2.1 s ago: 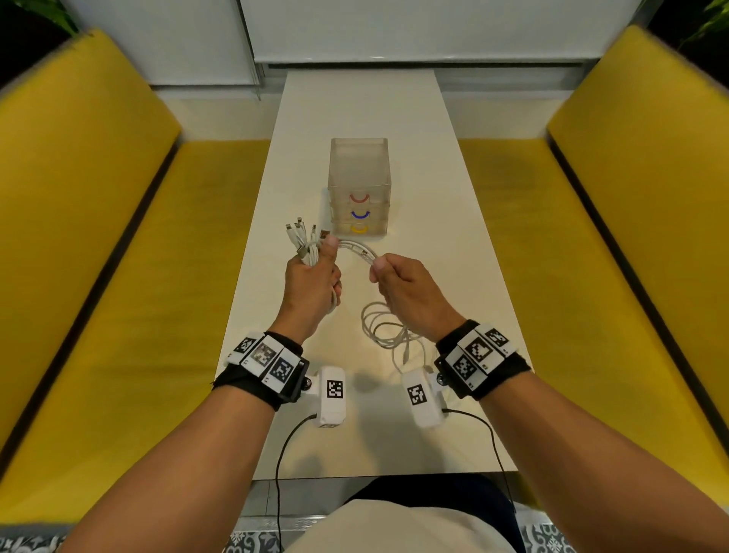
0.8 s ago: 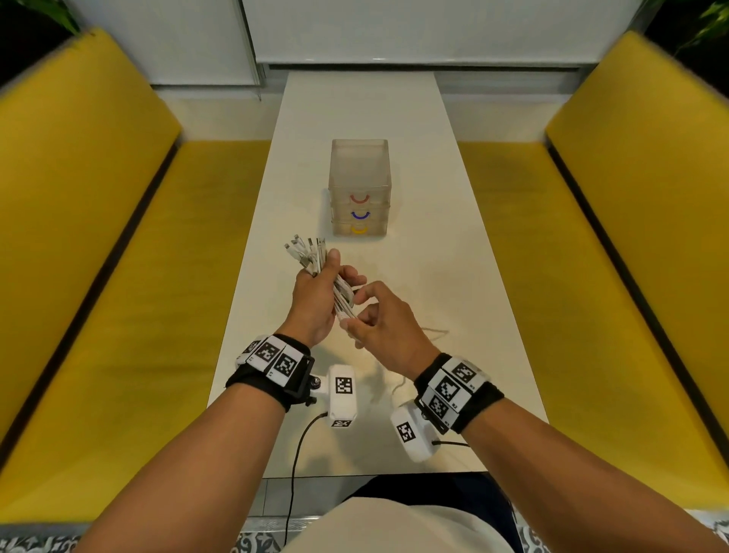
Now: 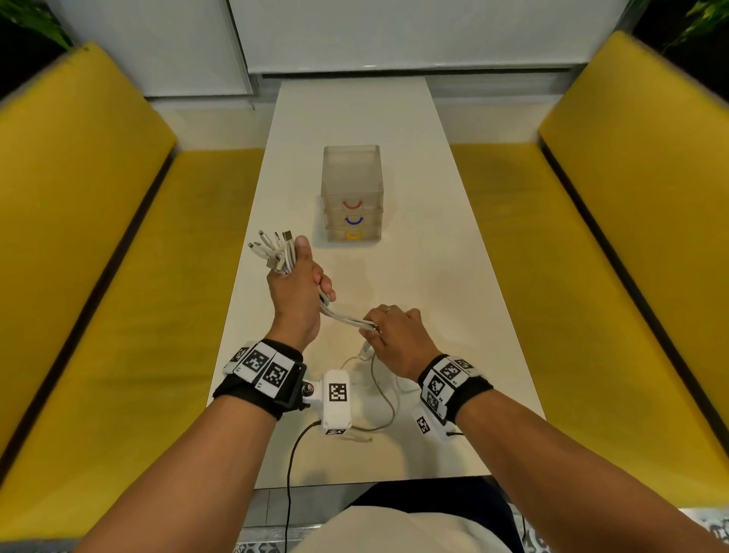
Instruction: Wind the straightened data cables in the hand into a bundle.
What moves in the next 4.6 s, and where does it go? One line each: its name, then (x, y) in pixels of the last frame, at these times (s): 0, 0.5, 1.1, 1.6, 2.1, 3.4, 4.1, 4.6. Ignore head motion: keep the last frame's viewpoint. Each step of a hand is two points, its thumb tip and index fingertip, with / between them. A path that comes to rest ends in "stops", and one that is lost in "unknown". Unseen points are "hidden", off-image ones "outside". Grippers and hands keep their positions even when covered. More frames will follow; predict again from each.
bundle of white data cables: (298, 274) (287, 276) (315, 274) (342, 282) (338, 288) (308, 279) (329, 275) (323, 271)
left hand: (303, 239)/(312, 264) (288, 232)/(296, 266) (336, 244)/(326, 269) (372, 286)/(361, 286) (363, 288)/(367, 283) (326, 271)/(333, 270) (359, 267)/(356, 271) (343, 264)/(345, 273)
right hand: (364, 326)/(368, 329) (376, 327)/(379, 331) (373, 260)/(371, 268) (367, 283)/(358, 270) (370, 297)/(370, 283) (371, 296)/(377, 309) (340, 294)/(338, 289) (365, 313)/(354, 289)

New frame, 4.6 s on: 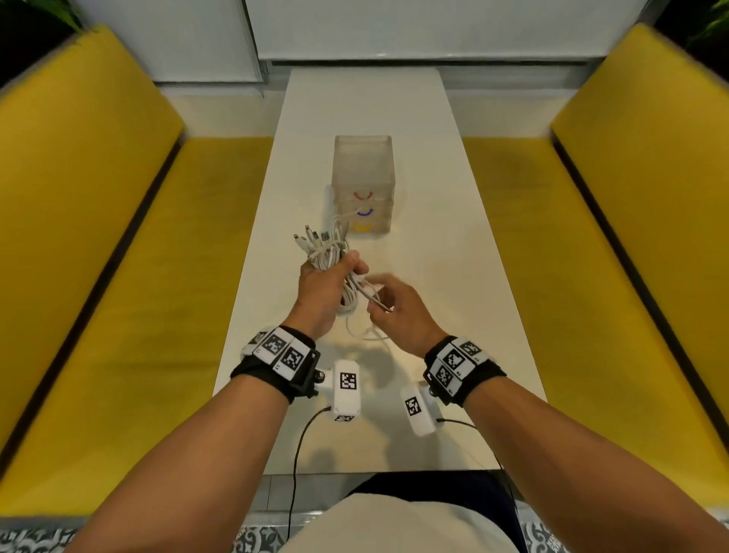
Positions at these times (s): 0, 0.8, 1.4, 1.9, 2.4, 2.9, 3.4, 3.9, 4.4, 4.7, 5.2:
bundle of white data cables: (334, 262) (320, 259) (341, 277) (344, 279) (339, 279) (340, 275) (335, 271) (329, 266) (336, 273) (341, 276) (336, 270)
left hand: (354, 256)/(356, 264) (340, 238)/(333, 255) (363, 261)/(358, 280) (380, 274)/(371, 280) (357, 265)/(356, 274) (360, 274)/(355, 287) (363, 265)/(352, 280) (346, 250)/(343, 266) (362, 255)/(356, 268) (368, 266)/(359, 277) (357, 265)/(356, 277)
right hand: (374, 306)/(364, 281) (394, 286)/(390, 322) (399, 278)/(392, 291) (370, 296)/(362, 294) (371, 307)/(355, 302) (366, 308)/(357, 315) (401, 234)/(394, 212) (395, 233)/(394, 237) (361, 289)/(358, 291) (360, 300)/(351, 294) (362, 317)/(346, 289)

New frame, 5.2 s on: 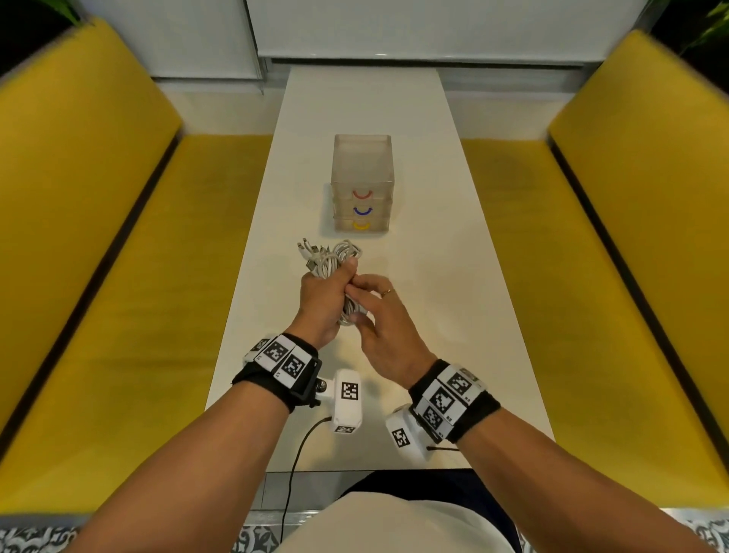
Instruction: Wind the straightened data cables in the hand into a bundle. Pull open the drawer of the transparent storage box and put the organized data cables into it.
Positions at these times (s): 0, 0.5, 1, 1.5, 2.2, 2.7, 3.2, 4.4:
bundle of white data cables: (335, 268) (332, 266) (323, 261) (320, 238) (301, 218) (297, 210) (309, 199) (378, 201)
transparent drawer with red handle: (362, 172) (362, 172) (362, 172) (362, 172) (362, 167) (365, 192) (364, 205) (373, 205)
left hand: (356, 263)/(355, 274) (351, 259)/(345, 273) (346, 249)/(341, 263) (345, 225)/(336, 242) (326, 208)/(321, 221) (323, 197)/(316, 213) (334, 191)/(323, 202) (395, 205)/(363, 190)
right hand: (361, 314)/(344, 286) (356, 298)/(353, 295) (364, 270)/(352, 274) (367, 208)/(362, 206) (359, 201)/(354, 201) (375, 234)/(365, 250) (361, 248)/(355, 262) (372, 251)/(364, 262)

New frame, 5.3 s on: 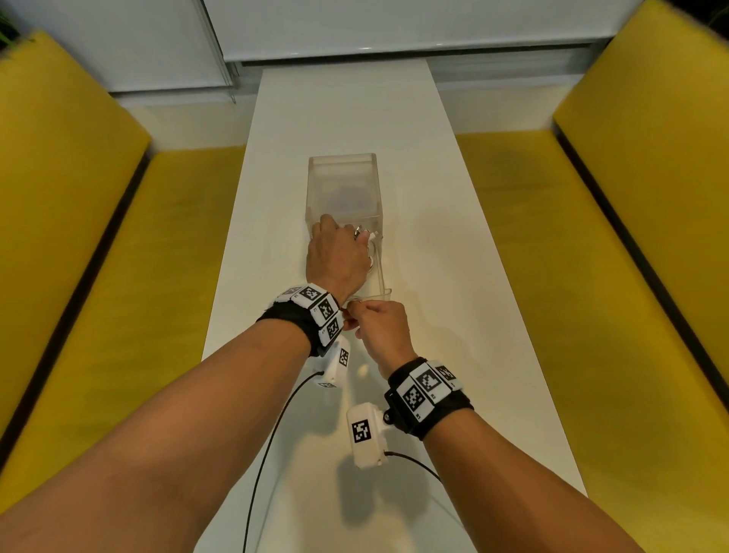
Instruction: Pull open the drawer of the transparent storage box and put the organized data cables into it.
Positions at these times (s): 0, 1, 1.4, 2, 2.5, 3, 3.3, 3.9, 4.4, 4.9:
left hand: (362, 230)/(352, 241) (360, 235)/(362, 240) (354, 252)/(361, 248) (367, 243)/(360, 247) (371, 234)/(355, 259) (369, 233)/(358, 253) (370, 231)/(361, 249) (358, 243)/(357, 242) (353, 263)/(349, 261) (351, 268)/(353, 237)
right hand: (354, 306)/(341, 319) (361, 299)/(346, 308) (357, 298)/(345, 313) (354, 298)/(344, 316) (354, 299)/(344, 319) (355, 301)/(356, 325) (354, 304)/(353, 326) (351, 302)/(341, 321) (349, 300)/(334, 311) (353, 298)/(337, 306)

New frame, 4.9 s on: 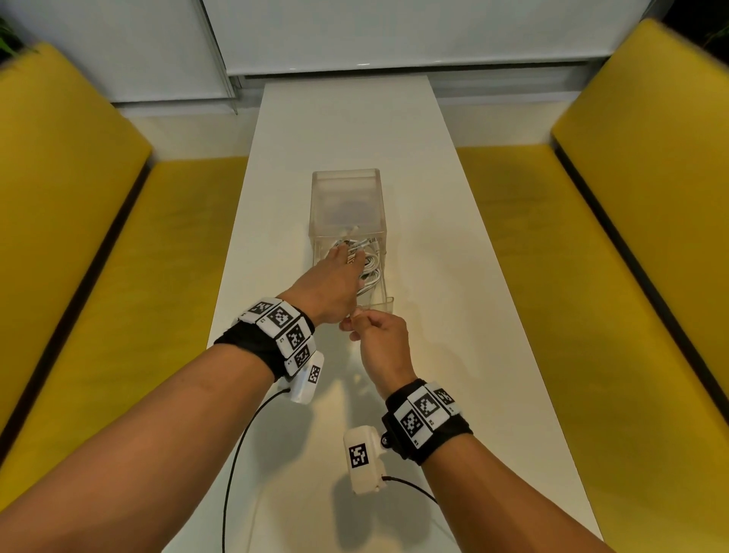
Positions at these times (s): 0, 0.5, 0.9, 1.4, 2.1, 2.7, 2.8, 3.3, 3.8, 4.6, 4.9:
bundle of white data cables: (362, 265) (365, 265) (364, 264) (368, 252) (371, 253) stops
left hand: (354, 285)/(357, 253) (359, 284)/(363, 247) (357, 282)/(362, 246) (379, 246)/(364, 276) (372, 242)/(362, 268) stops
right hand: (357, 316)/(341, 324) (360, 316)/(346, 320) (359, 318)/(343, 319) (355, 319)/(342, 327) (358, 324)/(358, 337) (358, 317)/(364, 337) (358, 315)/(364, 337) (355, 316)/(354, 335) stops

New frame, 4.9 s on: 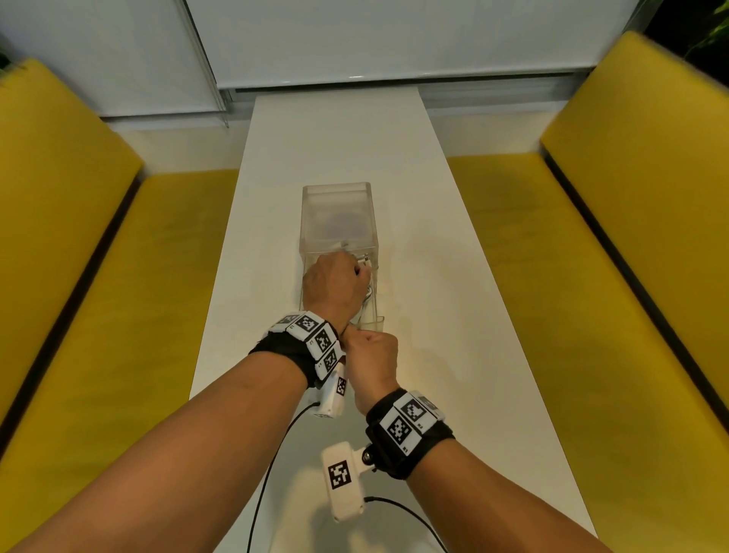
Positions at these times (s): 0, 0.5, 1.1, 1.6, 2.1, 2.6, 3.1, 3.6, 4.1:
bundle of white data cables: (363, 273) (362, 271) (363, 269) (361, 272) (356, 270) (353, 263) (353, 261) (346, 258) (340, 256)
transparent drawer with red handle: (342, 288) (341, 292) (340, 290) (340, 279) (346, 273) (342, 265) (341, 261) (342, 255) (340, 252)
left hand: (364, 262)/(355, 287) (362, 263)/(355, 288) (363, 264)/(354, 288) (357, 263)/(356, 282) (351, 268)/(347, 270) (346, 270)/(342, 276) (329, 281)/(337, 275) (327, 282)/(330, 293) (316, 322)/(321, 310)
right hand: (342, 330)/(345, 354) (343, 340)/(350, 358) (337, 334)/(335, 350) (338, 324)/(327, 333) (350, 317)/(341, 321) (346, 308)/(337, 309) (348, 308)/(338, 311) (350, 301)/(338, 299) (348, 297)/(333, 292)

